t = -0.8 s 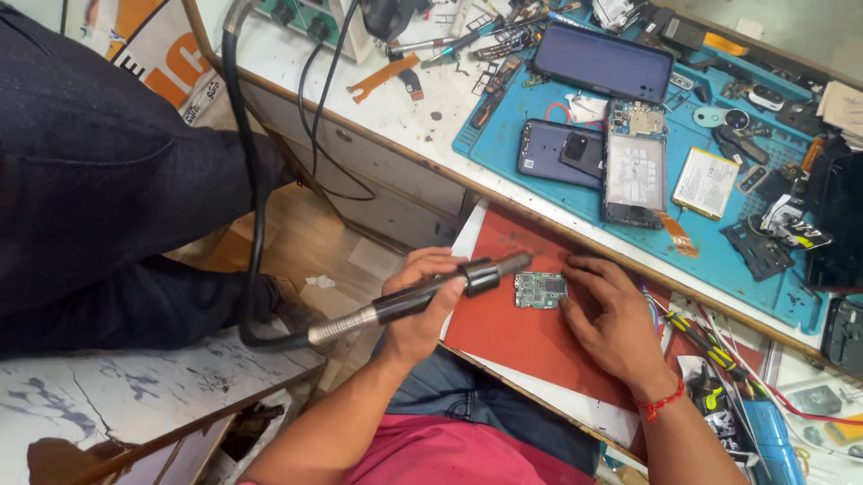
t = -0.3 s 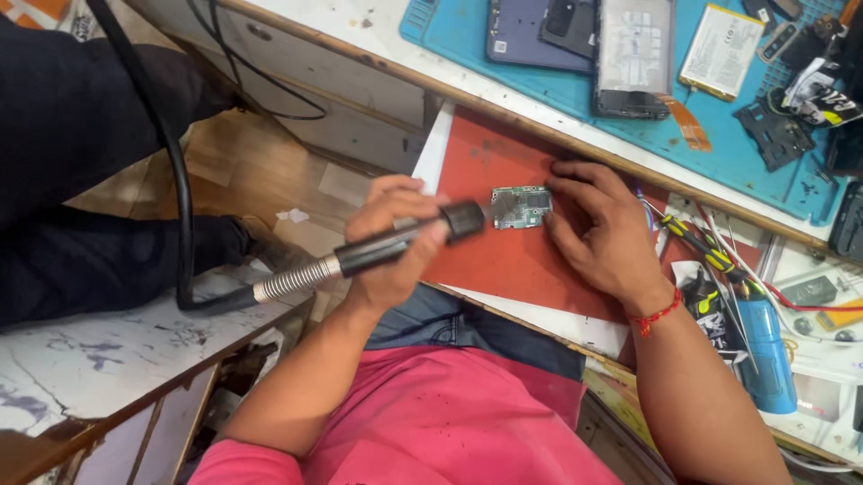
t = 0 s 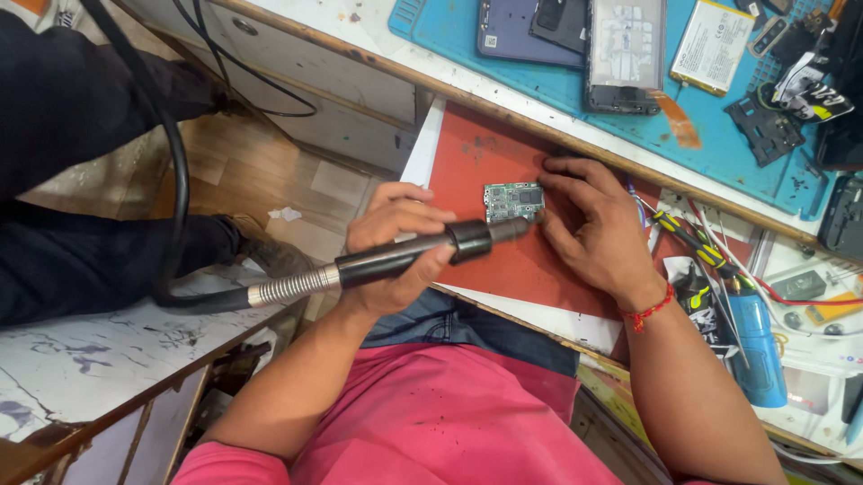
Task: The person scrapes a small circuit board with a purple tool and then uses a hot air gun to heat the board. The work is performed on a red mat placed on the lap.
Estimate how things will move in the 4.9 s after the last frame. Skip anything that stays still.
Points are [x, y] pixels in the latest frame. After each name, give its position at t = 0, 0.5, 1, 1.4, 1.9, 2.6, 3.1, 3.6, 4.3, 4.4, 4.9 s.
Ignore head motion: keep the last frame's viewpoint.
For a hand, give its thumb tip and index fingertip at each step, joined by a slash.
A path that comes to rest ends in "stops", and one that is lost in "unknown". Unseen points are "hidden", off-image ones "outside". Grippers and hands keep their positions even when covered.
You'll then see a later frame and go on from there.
black hot air gun: [402, 255] [411, 251] [393, 247] [397, 246] [395, 245] [395, 253] [384, 246] [373, 239] [382, 242] stops
left hand: [444, 240]/[433, 221] [448, 227]/[439, 212] [429, 221]/[421, 210] [442, 231]/[431, 214] [434, 228]/[424, 216] [436, 230]/[424, 211] [428, 222]/[416, 203] [422, 226]/[409, 211] [432, 235]/[417, 220] [434, 234]/[417, 218] [436, 242]/[420, 222]

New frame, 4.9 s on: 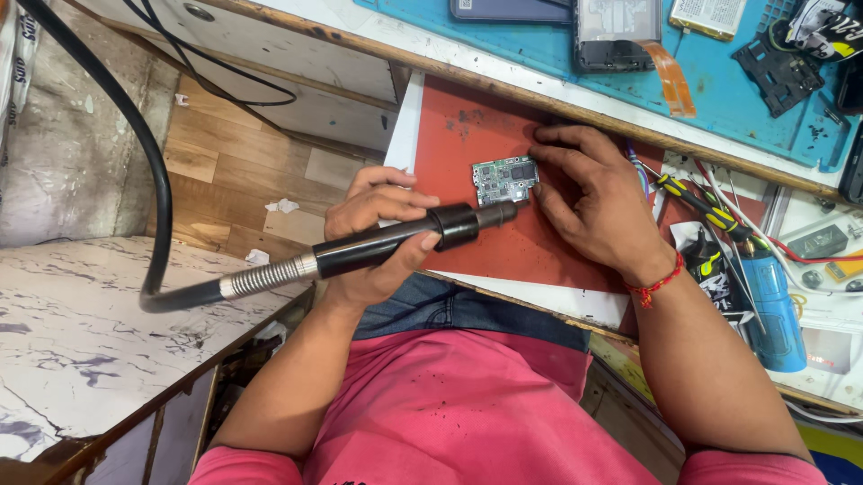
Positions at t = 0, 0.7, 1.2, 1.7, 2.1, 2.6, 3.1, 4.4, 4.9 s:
black hot air gun: [383, 244] [376, 240] [377, 227] [375, 238] [369, 237] [376, 246] [362, 246] [356, 228] [361, 236]
left hand: [435, 233]/[417, 214] [428, 223]/[409, 204] [432, 217]/[410, 199] [423, 223]/[408, 203] [421, 223]/[402, 201] [416, 222]/[405, 207] [409, 228]/[401, 214] [418, 217]/[403, 204] [416, 220]/[401, 209]

